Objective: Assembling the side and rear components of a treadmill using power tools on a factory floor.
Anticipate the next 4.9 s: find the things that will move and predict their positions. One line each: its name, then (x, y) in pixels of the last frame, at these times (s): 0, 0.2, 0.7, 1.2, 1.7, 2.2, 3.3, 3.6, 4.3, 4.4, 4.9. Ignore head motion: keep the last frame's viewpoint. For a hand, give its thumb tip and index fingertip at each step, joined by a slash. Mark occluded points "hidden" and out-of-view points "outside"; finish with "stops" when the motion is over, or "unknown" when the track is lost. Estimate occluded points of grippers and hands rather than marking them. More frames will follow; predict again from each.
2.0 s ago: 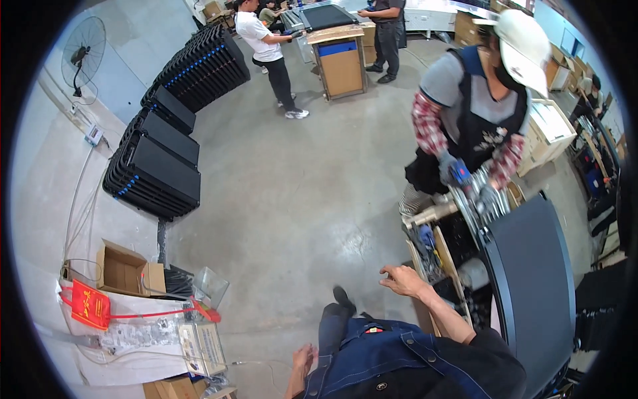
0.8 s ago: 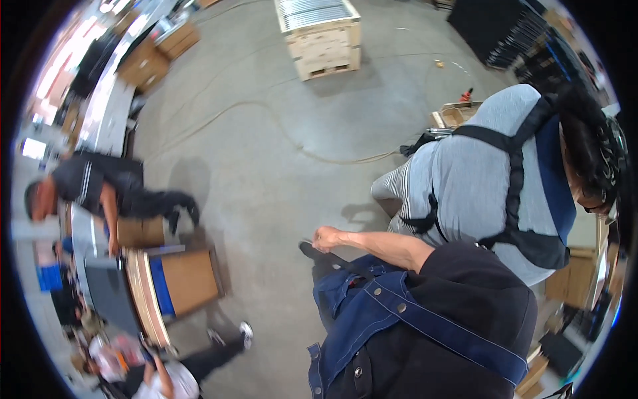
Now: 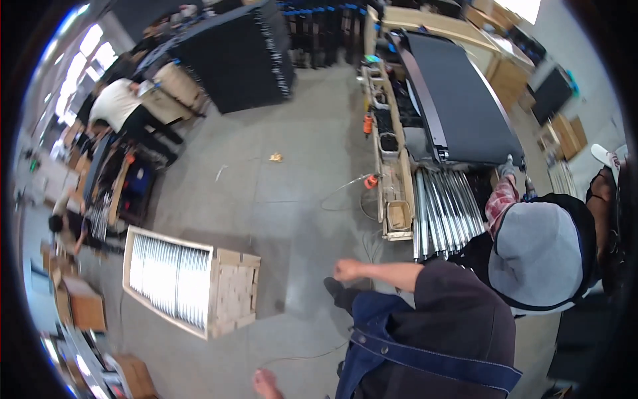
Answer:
left hand: (253, 366)/(258, 368) (250, 295)/(254, 298) (228, 180)/(228, 185) (285, 75)/(285, 79) (347, 62)/(346, 66) (373, 63)/(375, 63) (374, 64)/(381, 62) (373, 63)/(375, 64) (374, 60)/(378, 59) (374, 60)/(376, 59) (373, 76)/(373, 77)
right hand: (335, 272)/(334, 270) (312, 212)/(312, 207) (322, 159)/(328, 160) (387, 85)/(388, 87) (408, 90)/(411, 92) (404, 102)/(408, 104) (387, 74)/(389, 79) (380, 72)/(381, 77) (374, 74)/(377, 79) stops

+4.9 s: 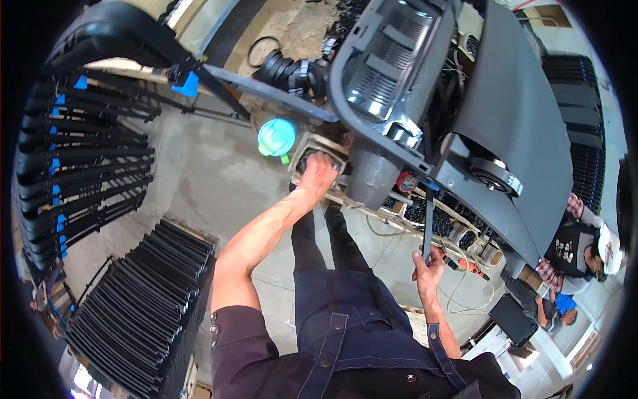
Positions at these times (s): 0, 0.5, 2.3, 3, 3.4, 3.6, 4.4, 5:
long dark metal bar: (429, 227) (416, 243) (468, 158) (474, 167) (496, 112) (466, 169) (509, 119) (513, 159)
left hand: (322, 175)/(321, 174) (319, 174)/(317, 172) (394, 141)/(388, 137) (400, 142)/(393, 141) (398, 143)/(394, 141) (396, 145)/(392, 141) (400, 150)/(394, 146) (395, 154)/(398, 145)
right hand: (416, 253)/(420, 249) (412, 284)/(414, 279) (519, 242)/(506, 208) (529, 258)/(525, 213) (548, 233)/(538, 194) (520, 263)/(513, 220) (525, 250)/(526, 213) (489, 274)/(508, 241)

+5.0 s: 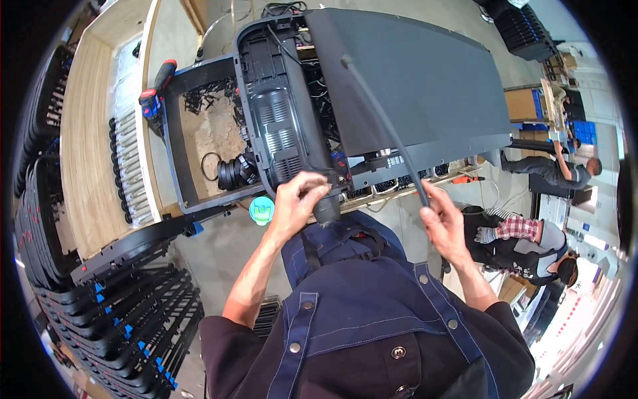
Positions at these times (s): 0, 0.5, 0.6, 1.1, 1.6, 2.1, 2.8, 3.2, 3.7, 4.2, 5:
long dark metal bar: (393, 133) (380, 171) (373, 181) (320, 211) (334, 230) (387, 250) hidden hidden hidden hidden hidden
left hand: (323, 189)/(323, 182) (320, 202)/(323, 196) (319, 200)/(322, 194) (316, 198)/(320, 193) (301, 206)/(297, 201) (343, 232)/(342, 234) (284, 216)/(283, 215) (300, 225)/(299, 231) (427, 218)/(419, 216) (484, 189)/(478, 190) (485, 179)/(484, 179)
right hand: (420, 212)/(425, 182) (405, 244)/(409, 219) (402, 250)/(405, 227) (378, 259)/(377, 239) (382, 269)/(384, 251) (401, 280)/(405, 274) (362, 187)/(362, 182) (387, 269)/(386, 267) (430, 219)/(428, 215) (473, 227)/(470, 227) (509, 135)/(508, 137)

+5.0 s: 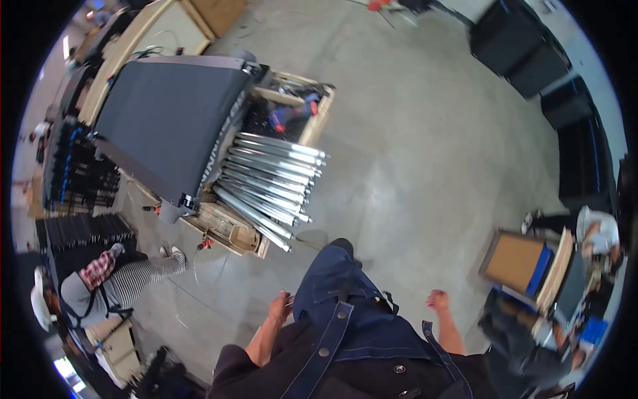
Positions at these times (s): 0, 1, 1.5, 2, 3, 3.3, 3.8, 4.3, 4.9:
left hand: (280, 293)/(290, 297) (235, 122)/(243, 129) (267, 139)/(276, 151) (198, 51)/(199, 57) (142, 55)/(146, 55) (145, 52)/(146, 53) (137, 51)/(139, 51) (133, 54)/(134, 54) (133, 62)/(134, 62)
right hand: (434, 291)/(431, 293) (419, 40)/(421, 44) (275, 5)/(275, 8) (204, 19)/(206, 21) (93, 128)/(89, 138) (94, 132)/(97, 138) (90, 133)/(95, 132) (95, 138)/(99, 135) (102, 119)/(105, 120)

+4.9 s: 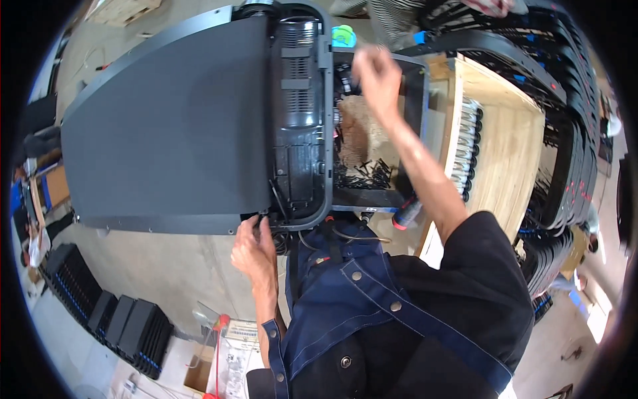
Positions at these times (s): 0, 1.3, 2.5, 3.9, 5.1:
blue and red cordless drill: (408, 211) (408, 211) (434, 199) (381, 237) (381, 222)
treadmill roller with black pulley: (257, 10) (271, 12) (276, 8) (268, 7) (268, 8)
left hand: (263, 221)/(256, 220) (261, 201)/(272, 200) (261, 211)/(261, 203) (257, 212)/(260, 205) (180, 187)/(160, 166)
right hand: (351, 60)/(350, 63) (308, 218)/(307, 211) (407, 203)/(429, 203) (366, 252)/(364, 240) (369, 236)/(367, 217)

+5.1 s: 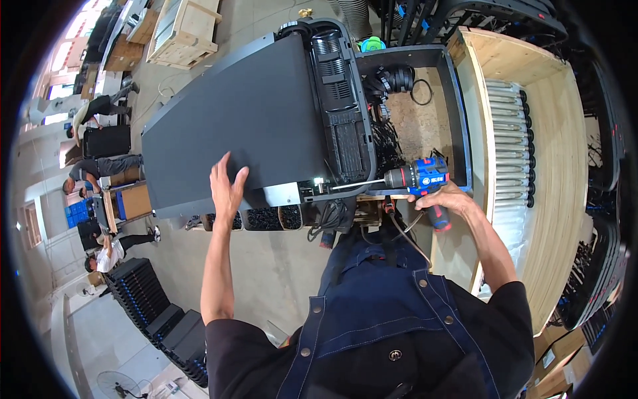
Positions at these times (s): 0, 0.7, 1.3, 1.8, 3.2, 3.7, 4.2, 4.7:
blue and red cordless drill: (424, 180) (483, 145) (469, 148) stops
left hand: (246, 169)/(230, 154) (237, 185)/(226, 175) (215, 214)/(206, 200) (200, 221)/(192, 211) (192, 200)/(186, 191) stops
right hand: (420, 205)/(416, 189) (465, 147)/(475, 147) (387, 214)/(396, 206) (246, 186)/(251, 185) (259, 173)/(265, 158) (278, 151)/(280, 140) (296, 157)/(295, 147) (315, 182)/(312, 170)

